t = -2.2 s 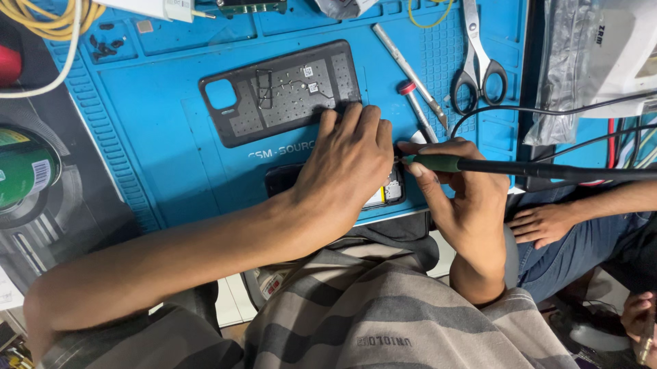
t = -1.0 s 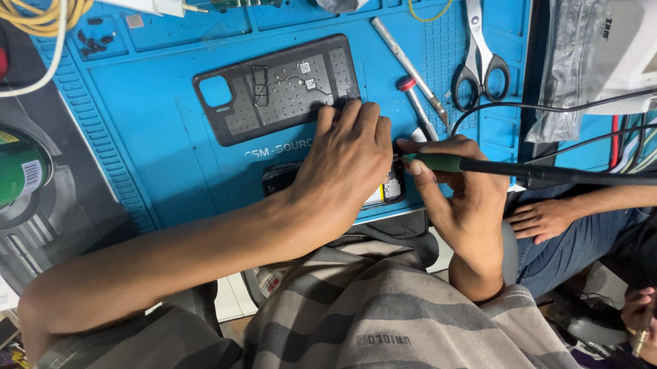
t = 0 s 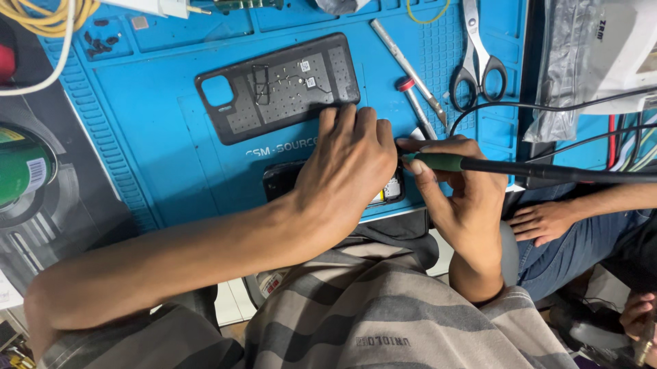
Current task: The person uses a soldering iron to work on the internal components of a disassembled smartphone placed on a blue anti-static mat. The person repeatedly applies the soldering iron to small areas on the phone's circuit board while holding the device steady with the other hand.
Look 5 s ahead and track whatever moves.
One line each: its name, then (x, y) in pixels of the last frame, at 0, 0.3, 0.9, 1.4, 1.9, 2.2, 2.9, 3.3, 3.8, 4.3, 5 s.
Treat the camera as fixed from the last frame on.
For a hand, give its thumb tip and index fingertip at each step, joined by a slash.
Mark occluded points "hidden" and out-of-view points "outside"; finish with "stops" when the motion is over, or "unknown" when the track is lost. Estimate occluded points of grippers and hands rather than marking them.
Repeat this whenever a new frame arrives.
soldering iron with black handle and green grip: (493, 166) (494, 164) (494, 162) (481, 165) (474, 141) (471, 146) (455, 110) (462, 116) (461, 120) (460, 125) (460, 129)
right hand: (414, 163)/(424, 147) (417, 164)/(425, 149) (419, 167)/(438, 142) (408, 172)/(420, 158) (404, 166)/(419, 134) (408, 168)/(422, 143) (396, 142)/(417, 114) (402, 144)/(421, 124) (403, 145)/(418, 123) (402, 145)/(417, 129) (401, 151)/(419, 131)

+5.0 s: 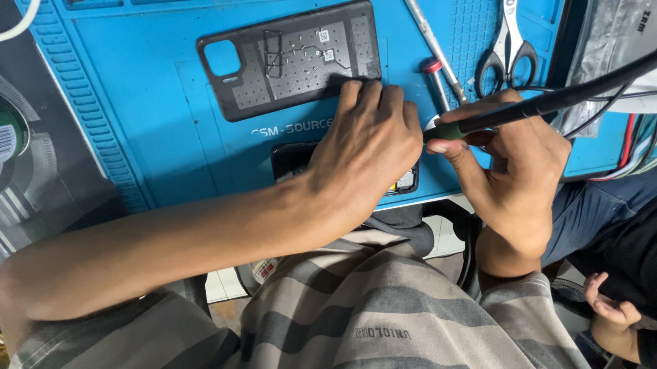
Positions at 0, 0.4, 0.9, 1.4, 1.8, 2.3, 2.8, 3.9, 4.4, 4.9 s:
soldering iron with black handle and green grip: (503, 115) (503, 111) (503, 116) (507, 119) (509, 119) (507, 122) (508, 123) (510, 123) (511, 113) (524, 100)
left hand: (378, 138)/(384, 117) (379, 141)/(382, 122) (378, 138)/(387, 115) (379, 138)/(387, 116) (378, 138)/(387, 115) (378, 136)/(388, 116) (378, 140)/(388, 116) (378, 142)/(387, 120) (380, 152)/(386, 123) (553, 168)/(527, 132)
right hand: (430, 135)/(454, 115) (428, 131)/(452, 109) (430, 133)/(451, 111) (437, 135)/(454, 110) (434, 133)/(453, 114) (434, 138)/(452, 116) (431, 139)/(452, 118) (434, 138)/(453, 118) (435, 140)/(455, 111) (445, 148)/(471, 128)

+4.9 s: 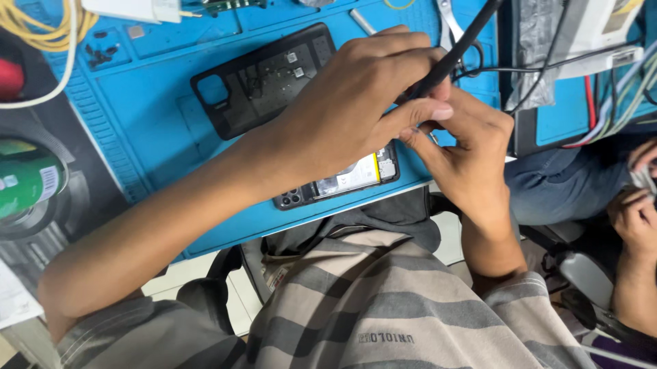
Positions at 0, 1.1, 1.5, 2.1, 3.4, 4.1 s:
soldering iron with black handle and green grip: (439, 72) (422, 93) (426, 91) (434, 95) (417, 128) (416, 118)
left hand: (460, 114)/(438, 92) (456, 134)/(458, 59) (449, 120)/(454, 50) (439, 141)/(437, 76) (413, 168)/(415, 127) (418, 161)/(419, 104)
right hand: (398, 125)/(415, 105) (389, 173)/(398, 157) (391, 163)/(402, 154) (411, 151)/(417, 128) (407, 135)/(417, 121) (417, 142)/(413, 104)

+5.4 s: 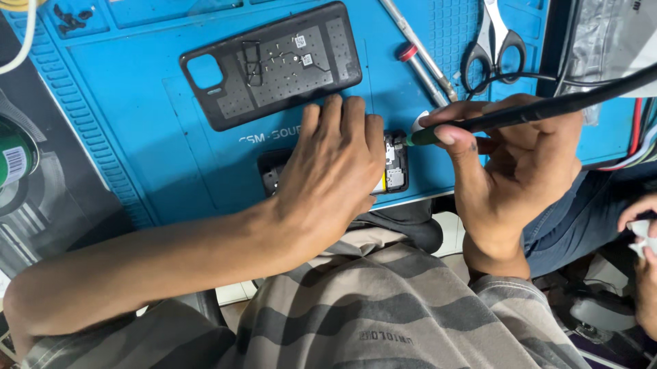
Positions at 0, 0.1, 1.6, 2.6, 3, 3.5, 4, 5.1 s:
soldering iron with black handle and green grip: (493, 121) (493, 122) (504, 169) (500, 169) (498, 162) (497, 162) (497, 163) (492, 164)
left hand: (356, 192)/(361, 129) (355, 191)/(362, 130) (351, 151)/(355, 134) (354, 150)/(371, 128) (354, 171)/(371, 130) (357, 175)/(373, 125) (354, 176)/(372, 126) (350, 168)/(370, 127)
right hand: (440, 124)/(499, 110) (438, 125)/(504, 109) (441, 158)/(494, 155) (440, 155)/(491, 154) (437, 148)/(488, 153) (436, 147)/(487, 151) stops

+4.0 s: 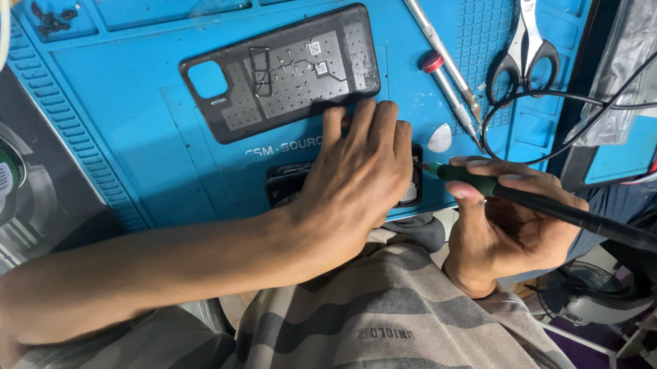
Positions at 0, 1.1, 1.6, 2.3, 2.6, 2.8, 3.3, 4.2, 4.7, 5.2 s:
left hand: (363, 195)/(386, 146) (359, 187)/(383, 146) (360, 185)/(382, 148) (361, 167)/(380, 136) (358, 168)/(376, 132) (365, 160)/(375, 137) (382, 152)/(383, 142) (387, 150)/(386, 151) stops
right hand: (456, 175)/(511, 184) (451, 177)/(508, 182) (450, 179)/(507, 184) (443, 166)/(496, 173) (440, 172)/(499, 174) (443, 172)/(499, 171) (452, 175)/(507, 180) (458, 173)/(514, 175) stops

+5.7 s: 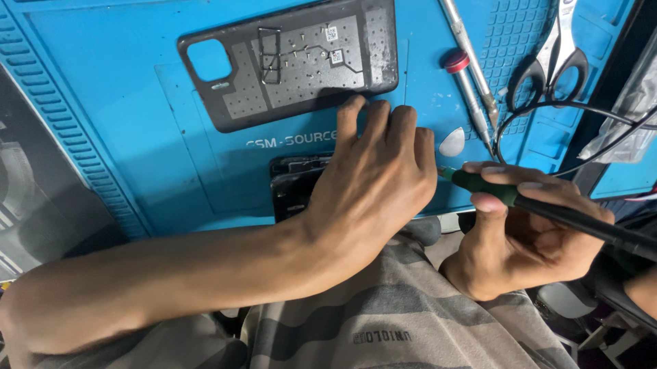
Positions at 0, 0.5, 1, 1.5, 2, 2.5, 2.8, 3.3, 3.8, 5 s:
soldering iron with black handle and green grip: (542, 209) (540, 208) (538, 207) (537, 209) (532, 216) (529, 211) (527, 208) (527, 207) (527, 208) (525, 217)
left hand: (392, 165)/(398, 160) (402, 157)/(399, 155) (403, 155)/(400, 149) (397, 157)/(398, 151) (400, 154)/(399, 149) (401, 152)/(399, 147) (403, 149)/(401, 146) (404, 148)/(400, 147) (395, 154)/(396, 149) (405, 144)/(403, 145)
right hand: (487, 187)/(533, 192) (482, 183)/(539, 188) (476, 190)/(532, 193) (476, 189)/(538, 189) (472, 192)/(530, 188) (468, 187)/(523, 187) (471, 182)/(522, 187) (469, 178)/(519, 185) (469, 181)/(518, 187) (470, 198)/(520, 186)

